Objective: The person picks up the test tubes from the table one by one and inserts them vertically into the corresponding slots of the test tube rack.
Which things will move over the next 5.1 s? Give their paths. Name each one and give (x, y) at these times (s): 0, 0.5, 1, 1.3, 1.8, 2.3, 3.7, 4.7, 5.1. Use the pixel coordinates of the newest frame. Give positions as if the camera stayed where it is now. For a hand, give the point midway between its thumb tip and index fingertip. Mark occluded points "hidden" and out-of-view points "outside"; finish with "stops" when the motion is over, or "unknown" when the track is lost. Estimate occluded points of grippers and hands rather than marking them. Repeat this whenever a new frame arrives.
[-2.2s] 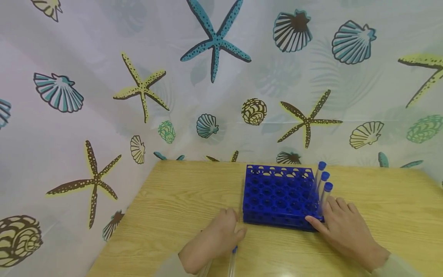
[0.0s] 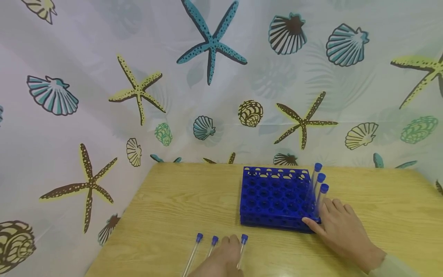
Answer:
clear test tube with blue cap: hidden (250, 239) (267, 218) (281, 202) (297, 192) (302, 192) (304, 202) stops

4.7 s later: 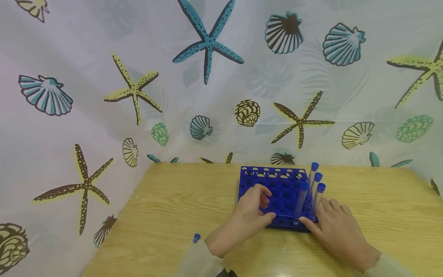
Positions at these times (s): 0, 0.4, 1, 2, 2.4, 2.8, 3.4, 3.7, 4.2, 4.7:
clear test tube with blue cap: (195, 241) (195, 241) (195, 241) (195, 241) (189, 259) (190, 258) (194, 254) (197, 249) (210, 230) (226, 209)
left hand: (271, 202) (251, 209) (224, 211) (195, 240) (195, 249) (196, 251) (198, 246) (203, 235) (216, 219) (228, 201)

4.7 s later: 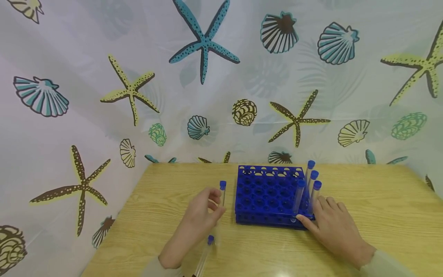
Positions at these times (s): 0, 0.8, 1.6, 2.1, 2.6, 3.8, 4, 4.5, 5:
clear test tube with blue cap: (221, 206) (248, 197) (279, 183) (290, 176) (293, 179) (294, 187) stops
left hand: (225, 200) (251, 188) (281, 176) (290, 168) (294, 171) (295, 181) (295, 182) (290, 184) (271, 186)

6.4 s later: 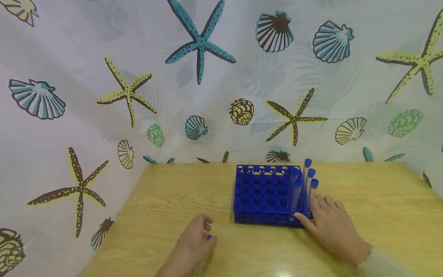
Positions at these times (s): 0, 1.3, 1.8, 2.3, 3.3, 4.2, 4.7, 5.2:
clear test tube with blue cap: (203, 258) (200, 256) (200, 255) (205, 246) (227, 213) (264, 185) (278, 173) (291, 160)
left hand: (216, 227) (203, 258) (205, 256) (212, 241) (232, 202) (264, 178) (277, 169) (288, 159)

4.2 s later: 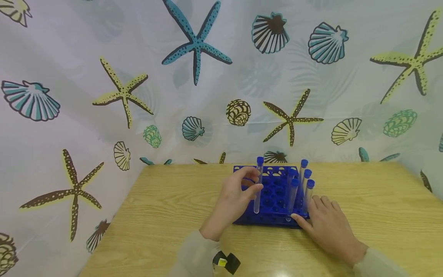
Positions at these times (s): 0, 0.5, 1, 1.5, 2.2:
clear test tube with blue cap: (258, 185) (271, 176) (284, 165) (287, 167) (288, 175)
left hand: (261, 178) (273, 169) (284, 159) (286, 162) (288, 171)

